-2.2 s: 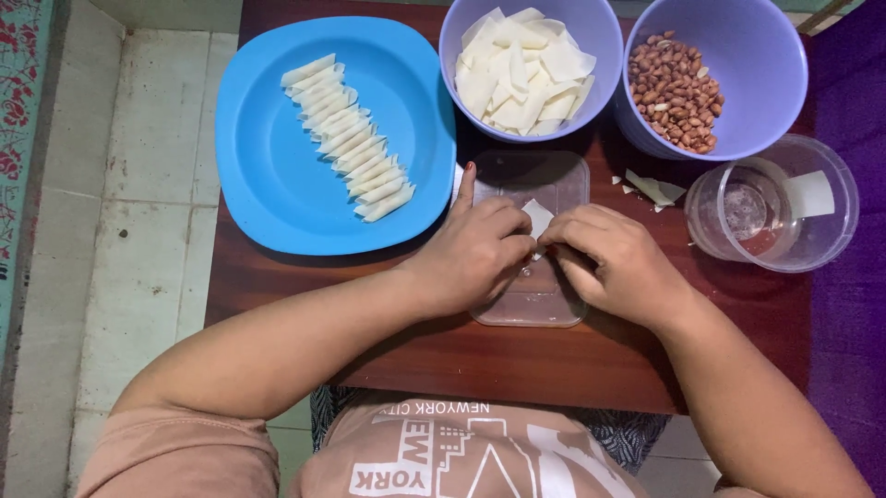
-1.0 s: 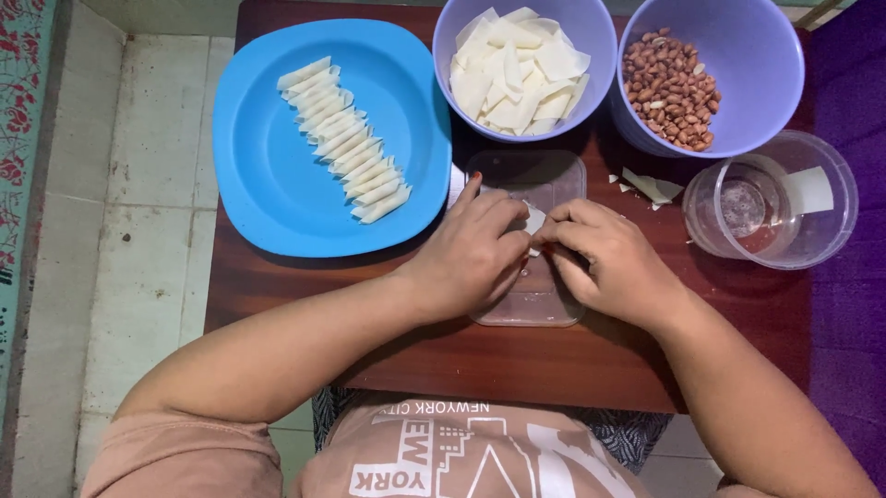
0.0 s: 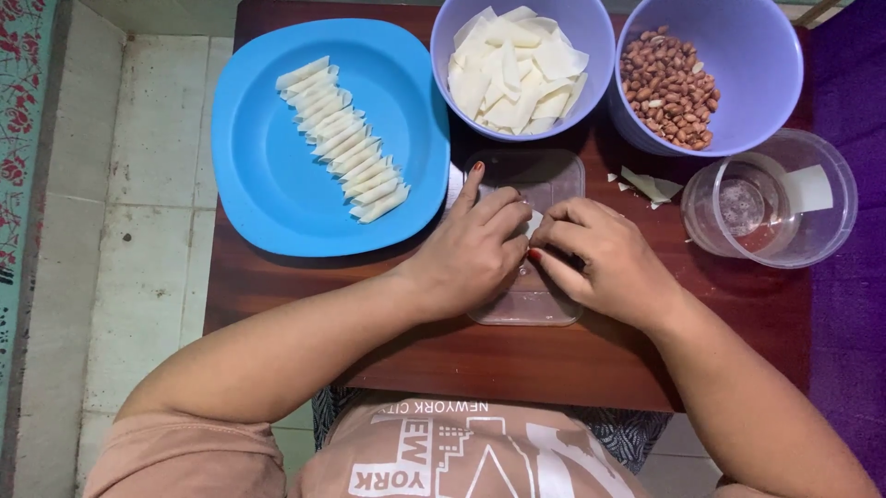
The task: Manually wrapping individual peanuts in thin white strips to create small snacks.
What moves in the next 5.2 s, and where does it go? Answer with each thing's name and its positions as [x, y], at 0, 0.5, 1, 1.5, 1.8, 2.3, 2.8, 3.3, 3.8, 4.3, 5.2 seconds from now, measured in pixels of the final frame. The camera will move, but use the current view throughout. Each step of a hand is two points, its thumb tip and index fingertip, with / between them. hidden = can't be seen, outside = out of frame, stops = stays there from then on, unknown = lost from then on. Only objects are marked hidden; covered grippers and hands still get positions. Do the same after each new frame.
thin white peanut wrapper roll: [533, 227] [531, 228] [532, 232] [531, 225] [533, 231] [531, 235] [529, 232] [528, 233] [538, 243] stops
left hand: [525, 245]/[526, 234] [523, 247]/[525, 235] [525, 250]/[522, 228] [527, 241]/[522, 229] [529, 241]/[525, 227] [524, 250]/[523, 234] [530, 246]/[527, 238] [532, 242]/[527, 231] [525, 259]/[523, 241] [523, 262]/[528, 247] [509, 270]/[530, 240]
right hand: [539, 252]/[540, 245] [543, 251]/[539, 242] [561, 243]/[540, 225] [543, 249]/[542, 237] [553, 244]/[541, 232] [550, 247]/[541, 236] [542, 249]/[548, 242] [542, 248]/[544, 238] [688, 226]/[668, 198] [859, 178]/[842, 136] unknown

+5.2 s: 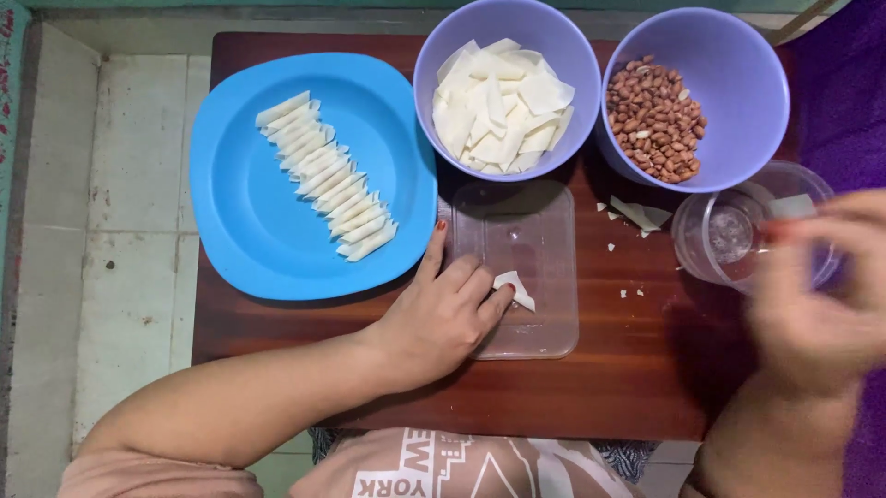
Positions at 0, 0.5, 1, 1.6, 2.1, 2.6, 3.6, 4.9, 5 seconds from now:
thin white peanut wrapper roll: [512, 289] [510, 293] [513, 295] [516, 299] [515, 299] [519, 291] [520, 278] [506, 271] [474, 237]
left hand: [489, 312]/[509, 281] [487, 313]/[506, 280] [490, 315]/[507, 282] [503, 330]/[500, 293] [505, 334]/[500, 294] [533, 353]/[502, 282] [534, 330]/[513, 244] [482, 271]/[497, 258] [445, 245]/[467, 226]

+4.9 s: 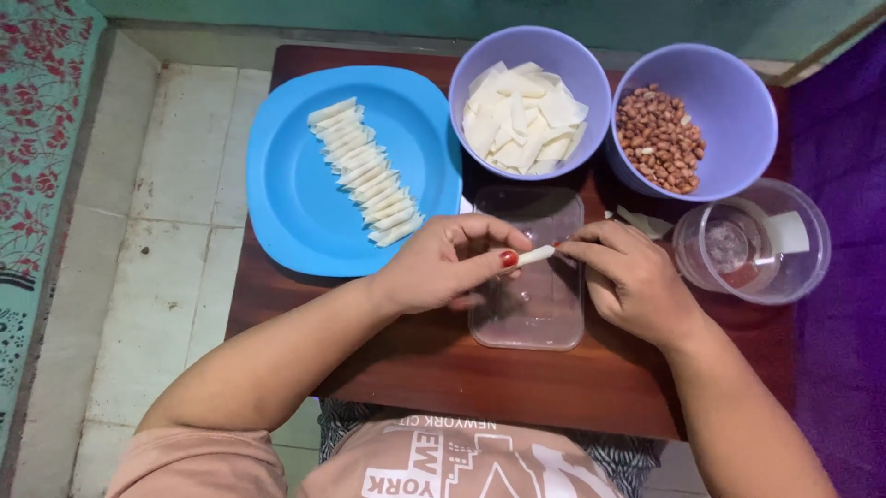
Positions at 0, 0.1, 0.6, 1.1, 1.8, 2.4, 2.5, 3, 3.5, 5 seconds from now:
thin white peanut wrapper roll: [530, 256] [506, 221] [329, 110] [337, 108] [335, 106] [342, 112] [342, 112] [333, 113] [335, 106] [545, 270]
left hand: [509, 254]/[523, 244] [480, 226]/[499, 211] [320, 116]/[324, 103] [333, 114]/[334, 104] [334, 123]/[331, 112] [341, 111]/[334, 104] [339, 111]/[334, 104] [328, 121]/[324, 105] [330, 116]/[328, 107] [528, 274]/[536, 257]
right hand: [597, 250]/[561, 249] [597, 249]/[562, 250] [586, 272]/[557, 254] [588, 271]/[558, 254] [585, 274]/[556, 255] [587, 274]/[557, 256] [589, 275]/[558, 256] [588, 276]/[560, 257] [587, 276]/[560, 256] [552, 283]/[554, 235]

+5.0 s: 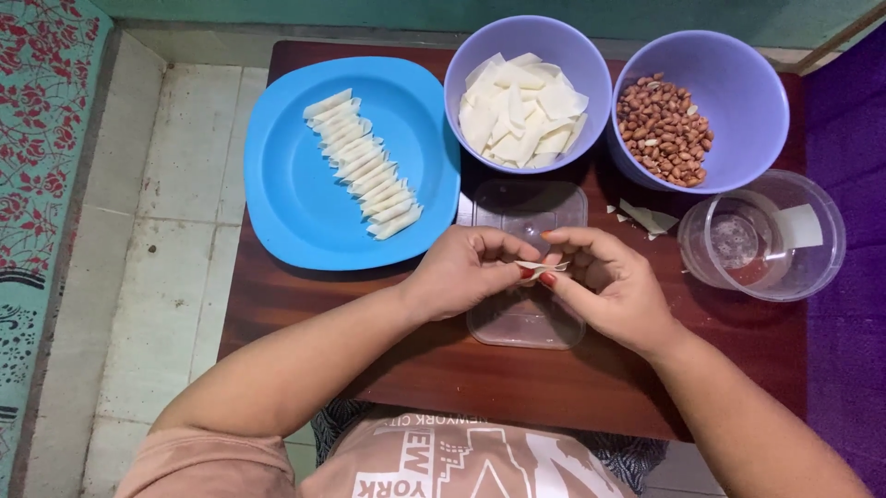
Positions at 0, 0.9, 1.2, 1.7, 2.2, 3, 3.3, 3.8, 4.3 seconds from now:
thin white peanut wrapper roll: [540, 268] [535, 269] [536, 269] [535, 286] [534, 279] [528, 279] [519, 275] [512, 264] [512, 269]
left hand: [523, 273]/[532, 256] [520, 271]/[528, 252] [520, 277]/[527, 253] [523, 287]/[528, 255] [515, 286]/[528, 258] [516, 285]/[524, 261] [507, 269]/[525, 246] [492, 282]/[479, 287] [498, 292]/[494, 294]
right hand: [548, 282]/[548, 233] [536, 286]/[531, 245] [538, 285]/[533, 244] [542, 287]/[536, 245] [541, 286]/[534, 248] [529, 292]/[524, 259] [545, 271]/[534, 249] [534, 273]/[521, 272] [530, 279]/[523, 272]

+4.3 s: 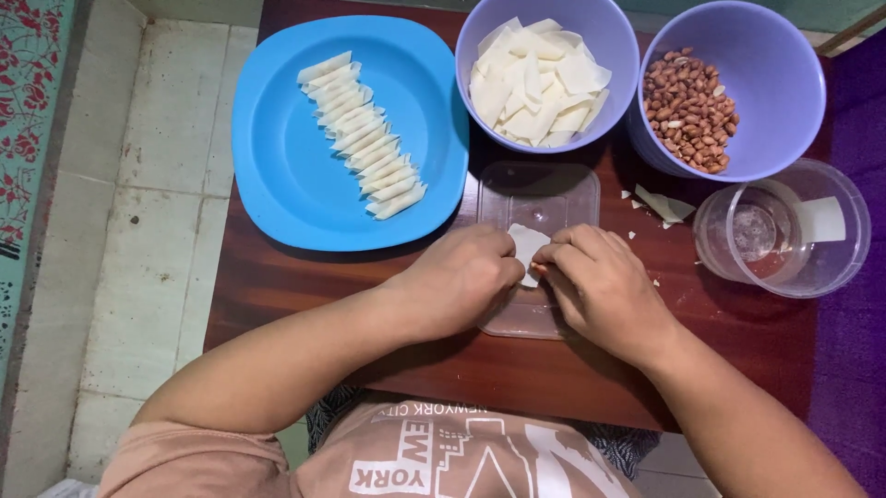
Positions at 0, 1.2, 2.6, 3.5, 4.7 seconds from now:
left hand: [512, 278]/[508, 281] [511, 269]/[507, 273] [524, 266]/[521, 267] [528, 270]/[521, 260] [523, 274]/[520, 265]
right hand: [546, 266]/[539, 258] [528, 279]/[527, 267] [541, 267]/[536, 263] [562, 264]/[533, 248] [539, 273]/[542, 265]

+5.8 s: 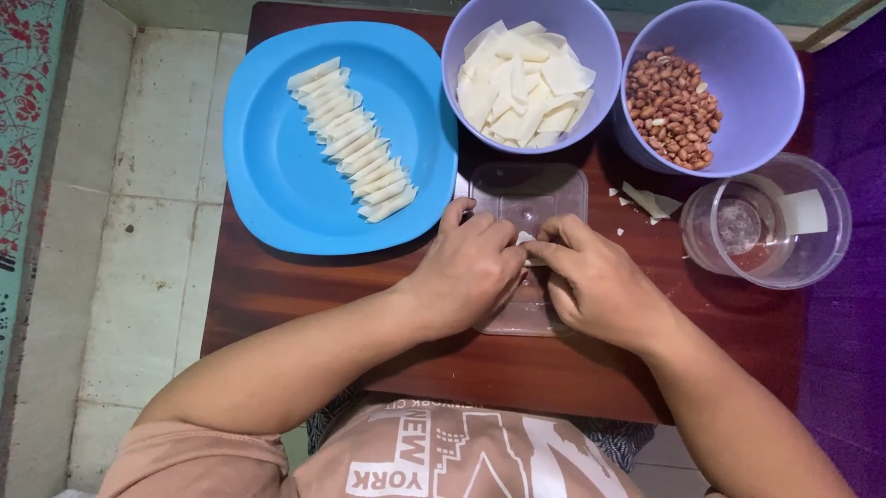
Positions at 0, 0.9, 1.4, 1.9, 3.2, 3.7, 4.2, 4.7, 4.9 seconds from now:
left hand: [521, 263]/[520, 253] [511, 258]/[512, 254] [514, 263]/[511, 256] [507, 254]/[501, 250] [516, 245]/[517, 246] [511, 254]/[516, 248] [517, 260]/[517, 249] [512, 256]/[514, 252] [511, 256]/[513, 252]
right hand: [558, 269]/[528, 248] [541, 278]/[535, 254] [532, 272]/[537, 260] [533, 267]/[536, 260] [601, 248]/[586, 224] [779, 240]/[752, 201] [767, 229]/[747, 196] [676, 268]/[627, 236] [588, 282]/[553, 256]

